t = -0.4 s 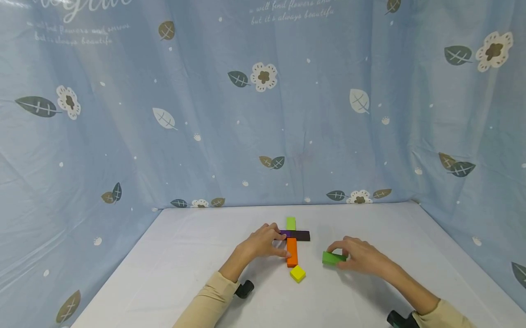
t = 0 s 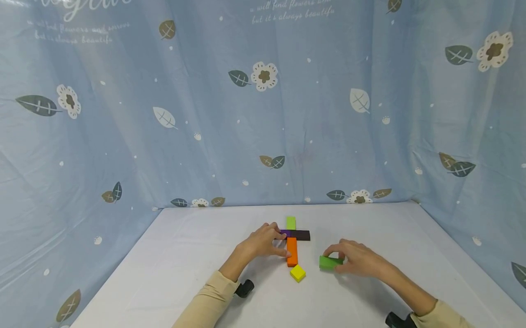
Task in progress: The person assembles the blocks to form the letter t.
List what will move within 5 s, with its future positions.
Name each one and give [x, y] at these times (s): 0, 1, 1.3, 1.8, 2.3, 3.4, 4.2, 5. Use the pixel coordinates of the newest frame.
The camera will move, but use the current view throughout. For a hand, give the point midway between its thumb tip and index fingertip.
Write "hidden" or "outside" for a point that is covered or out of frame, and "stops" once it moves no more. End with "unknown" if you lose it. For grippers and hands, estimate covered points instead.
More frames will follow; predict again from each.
dark green rectangular block: [331, 263] [324, 273] [322, 276] [320, 279] stops
right hand: [330, 268] [321, 279] [320, 282] [318, 284] stops

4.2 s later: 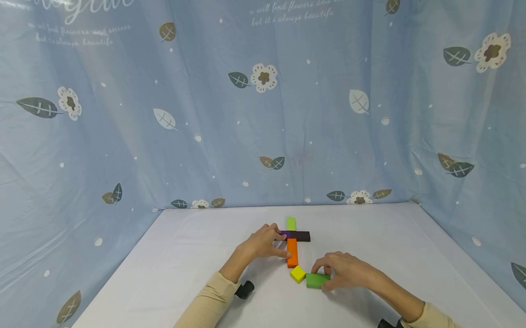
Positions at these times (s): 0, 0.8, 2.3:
right hand: [317, 287] [316, 288] [317, 261]

